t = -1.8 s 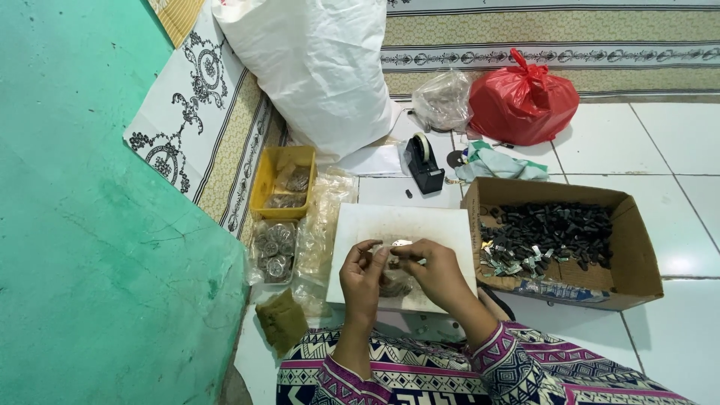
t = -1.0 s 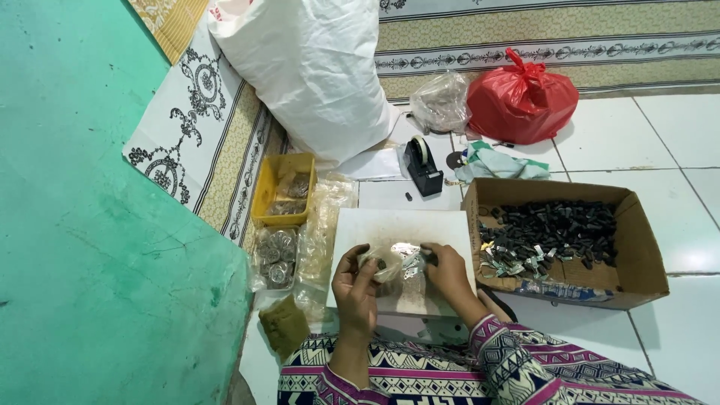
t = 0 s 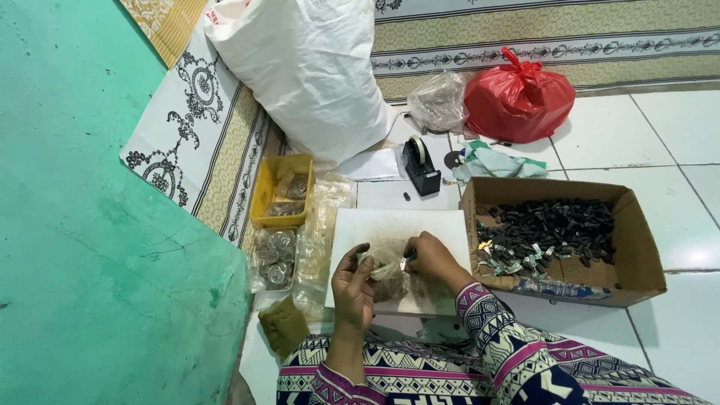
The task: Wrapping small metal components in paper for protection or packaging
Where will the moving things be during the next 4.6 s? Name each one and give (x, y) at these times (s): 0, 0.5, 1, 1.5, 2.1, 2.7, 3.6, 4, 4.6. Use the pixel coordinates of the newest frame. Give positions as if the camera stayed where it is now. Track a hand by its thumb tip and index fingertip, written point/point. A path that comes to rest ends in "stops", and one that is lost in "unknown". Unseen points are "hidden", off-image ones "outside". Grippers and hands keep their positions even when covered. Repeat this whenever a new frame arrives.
small clear plastic bag: (385, 273) (383, 272) (380, 269) (380, 277) (379, 277) (364, 270) (372, 269) (375, 269) (368, 269)
bunch of small flat metal pieces: (409, 256) (414, 256) (399, 229) (377, 259) hidden hidden hidden hidden hidden
bunch of small flat metal pieces: hidden hidden hidden hidden hidden (408, 260) (405, 255) (401, 239) hidden
left hand: (369, 261)/(367, 244) (369, 257)/(365, 241) (371, 262)/(363, 237) (364, 260)/(357, 238) (370, 265)/(368, 243) (348, 261)/(340, 243) (358, 251)/(356, 244) (362, 251)/(364, 247) (343, 249)/(343, 244)
right hand: (411, 269)/(409, 256) (409, 268)/(410, 257) (399, 232)/(407, 221) (389, 256)/(378, 253) (381, 265)/(369, 256) (408, 270)/(413, 254) (405, 264)/(400, 254) (396, 242)/(403, 231) (411, 273)/(409, 255)

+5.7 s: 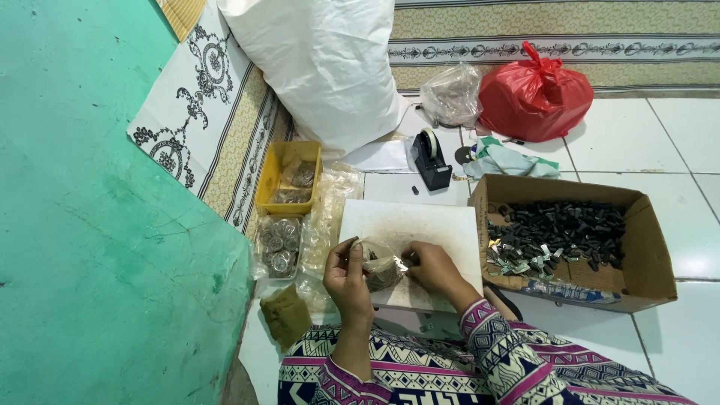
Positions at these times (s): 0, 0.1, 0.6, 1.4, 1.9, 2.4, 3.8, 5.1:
small clear plastic bag: (379, 266) (379, 265) (391, 261) (404, 275) (399, 276) (405, 273) (423, 272) (415, 259)
bunch of small flat metal pieces: (404, 263) (403, 263) (405, 258) (408, 245) (396, 255) (406, 263) hidden hidden
left hand: (357, 243)/(356, 240) (358, 243)/(357, 240) (380, 247)/(383, 242) (385, 248)/(385, 241) (388, 252)/(388, 245) (393, 258)/(384, 244) (433, 298)/(418, 267) (436, 282)/(399, 245)
right hand: (408, 273)/(404, 257) (406, 273)/(405, 258) (409, 264)/(411, 256) (408, 249)/(411, 236) (404, 265)/(397, 253) (423, 278)/(411, 252) (459, 259)/(463, 250) (436, 236)/(439, 224)

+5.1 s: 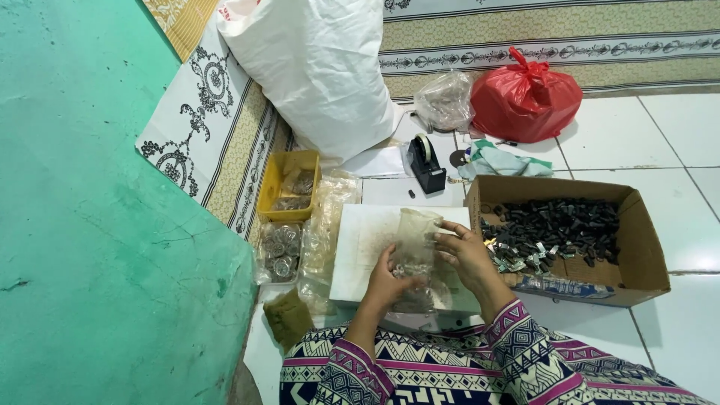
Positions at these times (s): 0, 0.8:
left hand: (434, 279)/(398, 246) (413, 249)/(399, 228)
right hand: (433, 236)/(436, 225) (427, 236)/(423, 236)

